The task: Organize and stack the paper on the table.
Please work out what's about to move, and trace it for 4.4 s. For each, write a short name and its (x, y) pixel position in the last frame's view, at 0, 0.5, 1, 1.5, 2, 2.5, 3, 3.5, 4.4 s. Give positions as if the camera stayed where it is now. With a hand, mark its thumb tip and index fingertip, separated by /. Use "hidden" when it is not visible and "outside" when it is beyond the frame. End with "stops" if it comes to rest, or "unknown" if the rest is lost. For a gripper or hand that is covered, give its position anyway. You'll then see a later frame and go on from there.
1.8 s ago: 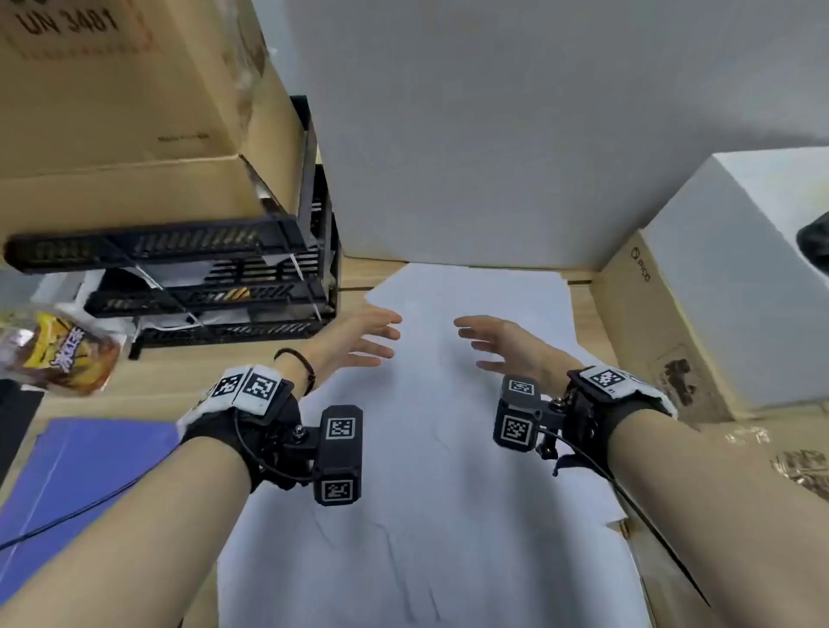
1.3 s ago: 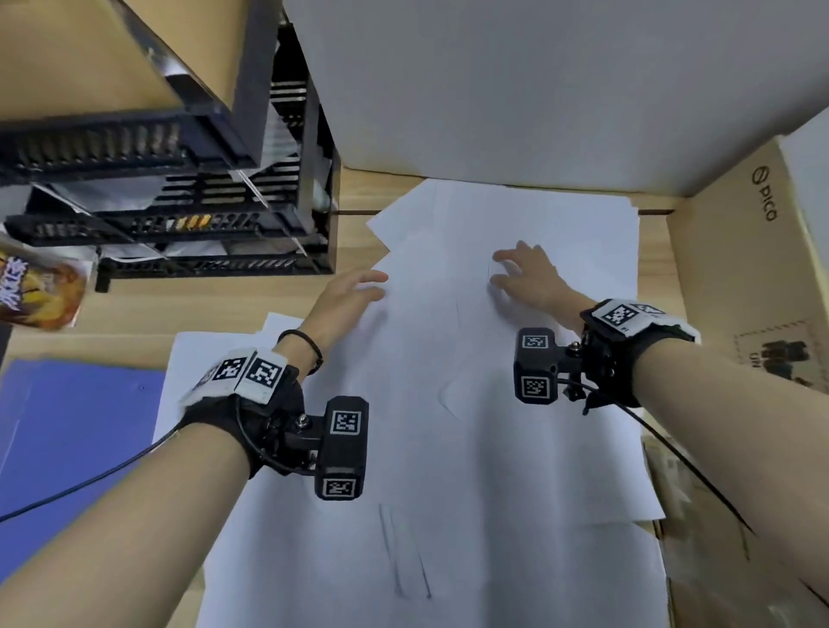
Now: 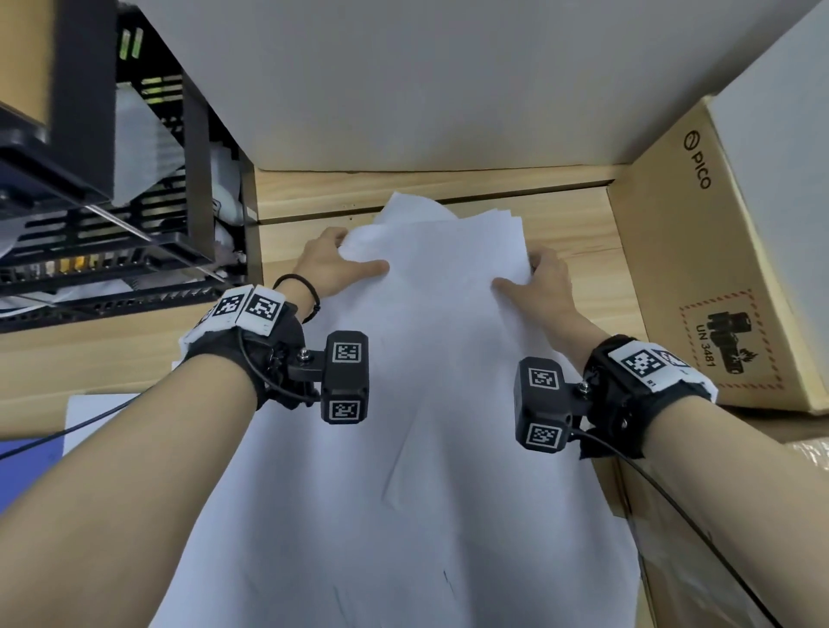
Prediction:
stack of white paper: (438, 265) (452, 258) (465, 252) (277, 240) outside (300, 527) (320, 535) (297, 535) (331, 433)
left hand: (388, 260)/(351, 232) (390, 258)/(391, 250) (375, 233)/(349, 253) outside unknown
right hand: (488, 278)/(518, 261) (512, 286)/(506, 277) (580, 262)/(598, 301) unknown

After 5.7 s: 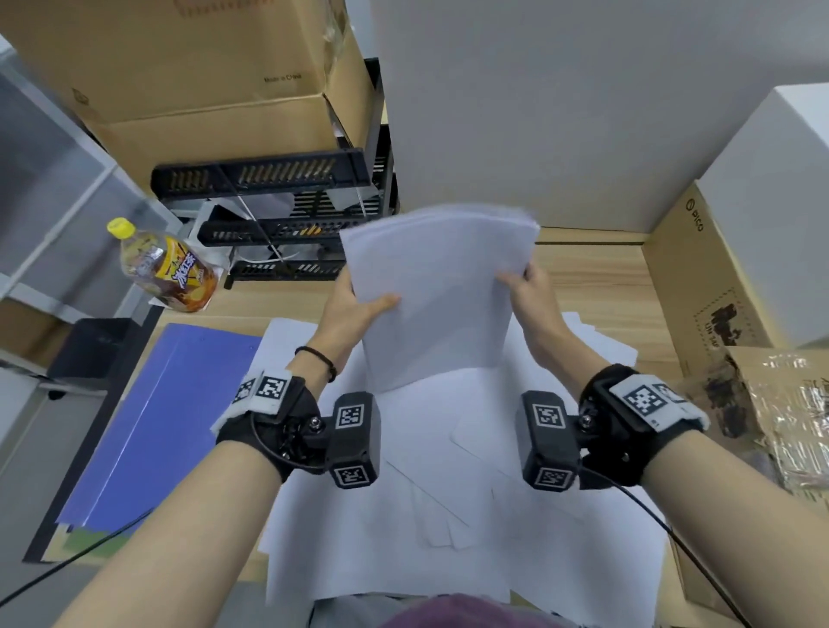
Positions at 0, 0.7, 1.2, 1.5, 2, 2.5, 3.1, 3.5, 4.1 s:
stack of white paper: (438, 295) (422, 293) (423, 420) (378, 420) (376, 443) (414, 461) (410, 413) (368, 418) (329, 399)
left hand: (399, 296)/(383, 266) (372, 321)/(376, 303) (278, 430)/(269, 415) (251, 418)/(225, 401) (305, 364)/(304, 347) (363, 367)/(371, 346) (352, 356)/(367, 349) (300, 384)/(322, 371) (291, 357)/(294, 351)
right hand: (500, 276)/(494, 256) (471, 308)/(458, 302) (474, 408)/(467, 417) (426, 399)/(423, 407) (423, 412)/(427, 426) (469, 437)/(468, 450) (465, 403)/(459, 406) (411, 377)/(419, 375) (365, 382)/(367, 383)

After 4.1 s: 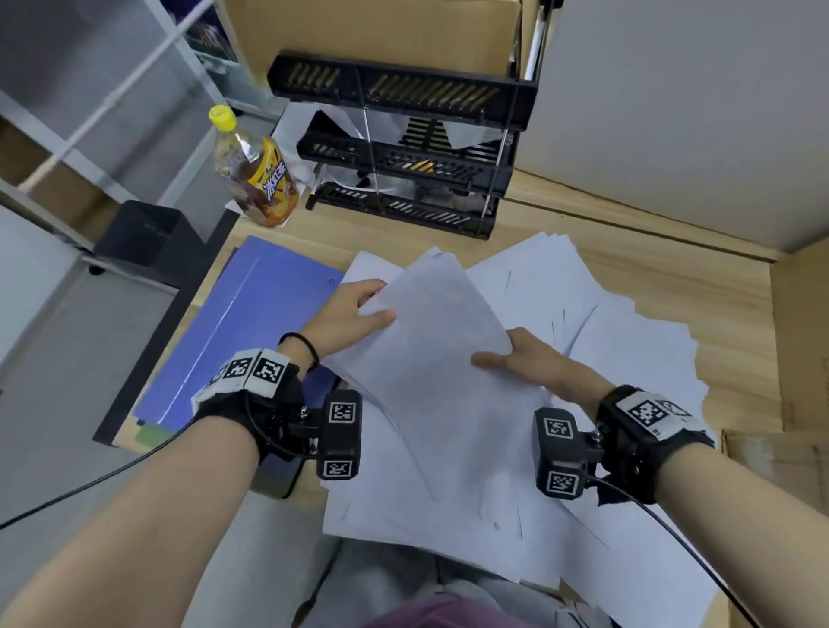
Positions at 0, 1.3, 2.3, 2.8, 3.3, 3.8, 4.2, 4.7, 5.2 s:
stack of white paper: (427, 363) (469, 321) (491, 381) (536, 377) (537, 386) (515, 390) (502, 399) (461, 406) (480, 468)
loose white paper sheets: (367, 269) (367, 269) (391, 313) (436, 311) (463, 306) (463, 308) (472, 255) (485, 157) (438, 365)
left hand: (395, 311)/(399, 304) (415, 319)/(409, 285) (376, 339)/(343, 302) (401, 311)/(379, 289) (436, 313)/(425, 289) (439, 313)/(439, 301) (438, 235)/(431, 218) (364, 181)/(351, 174) (361, 353)/(349, 357)
right hand: (470, 354)/(467, 354) (528, 356)/(523, 328) (544, 382)/(537, 385) (588, 382)/(578, 382) (586, 394)/(576, 393) (568, 388)/(558, 392) (550, 399)/(539, 400) (525, 406)/(523, 412) (512, 428)/(521, 423)

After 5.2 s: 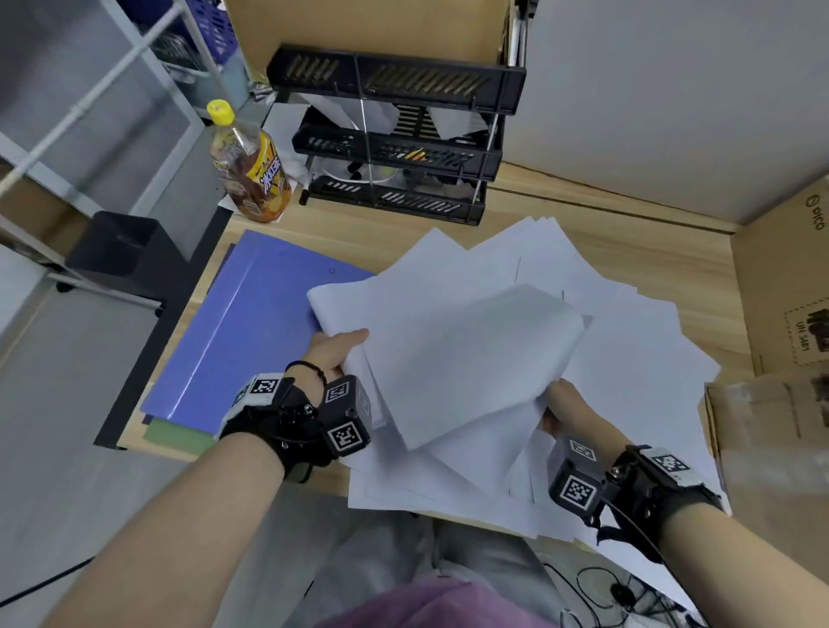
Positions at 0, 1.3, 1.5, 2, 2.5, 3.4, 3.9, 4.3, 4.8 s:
stack of white paper: (492, 434) (489, 400) (499, 398) (502, 395) (471, 381) (558, 238) (508, 279) (525, 251) (506, 274)
loose white paper sheets: (447, 337) (464, 283) (469, 275) (478, 277) (486, 290) hidden hidden hidden hidden
left hand: (369, 333)/(356, 339) (401, 313)/(385, 310) (424, 291)/(388, 302) (429, 303)/(392, 303) (432, 338)/(412, 337) (481, 247)/(475, 243) (450, 295)/(441, 270) (458, 269)/(454, 240) (469, 275)/(459, 251)
right hand: (520, 393)/(527, 388) (517, 373)/(514, 374) (526, 372)/(519, 373) (528, 363)/(522, 367) (507, 331)/(515, 359) (588, 298)/(590, 285) (556, 317)/(556, 294) (574, 269)/(575, 254) (563, 303)/(554, 277)

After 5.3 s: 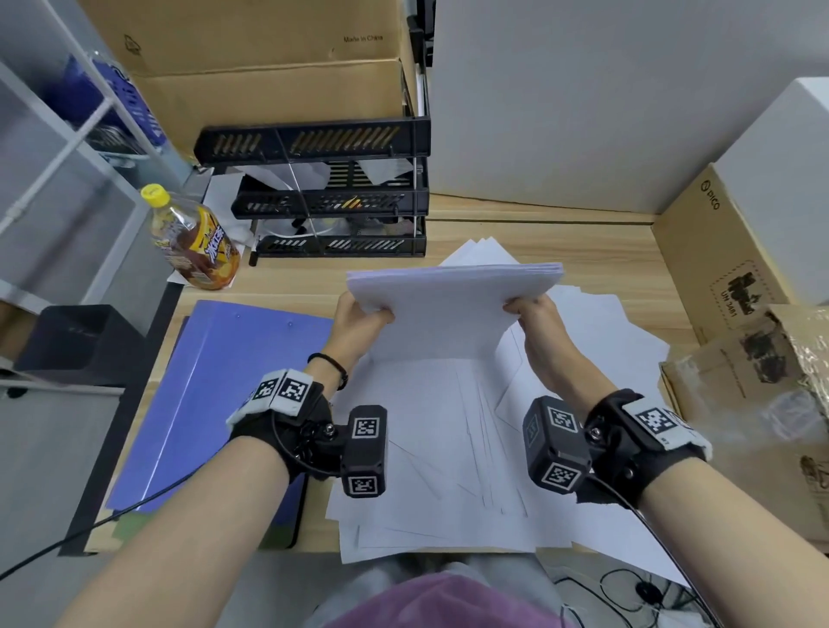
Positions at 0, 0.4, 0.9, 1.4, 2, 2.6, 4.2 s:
stack of white paper: (447, 308) (451, 301) (475, 393) (499, 409) (490, 381) (477, 386) (424, 415)
loose white paper sheets: hidden hidden (398, 353) (398, 353) (398, 353) (415, 315) (309, 410)
left hand: (389, 317)/(397, 289) (383, 306)/(397, 290) (382, 357)/(385, 339) (381, 383)/(384, 370) (395, 365)/(362, 334) (405, 310)/(407, 300) (257, 455)/(239, 451)
right hand: (506, 311)/(495, 285) (510, 287)/(494, 280) (528, 372)/(516, 370) (550, 388)/(543, 387) (529, 360)/(522, 357) (525, 370)/(521, 371) (443, 386)/(444, 392)

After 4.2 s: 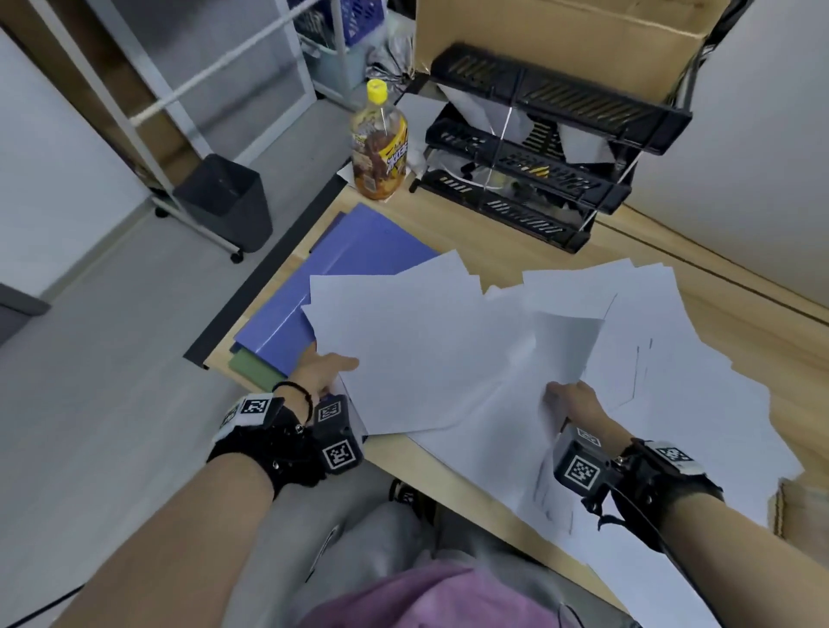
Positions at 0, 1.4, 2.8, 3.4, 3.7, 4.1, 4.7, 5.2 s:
stack of white paper: (518, 401) (529, 387) (621, 329) (614, 324) (653, 286) (628, 294) (518, 406) (492, 425)
loose white paper sheets: (414, 343) (523, 368) hidden hidden hidden hidden hidden hidden
left hand: (364, 358)/(346, 347) (497, 418)/(497, 404) (574, 298)/(570, 284) (551, 315)/(562, 285) (583, 274)/(589, 260) (561, 288)/(569, 278) (436, 355)/(440, 357) (420, 392)/(420, 382)
right hand: (552, 385)/(549, 391) (555, 399)/(568, 415) (680, 353)/(681, 330) (672, 373)/(665, 334) (712, 339)/(710, 302) (683, 340)/(662, 338) (580, 377)/(583, 390) (536, 381)/(544, 391)

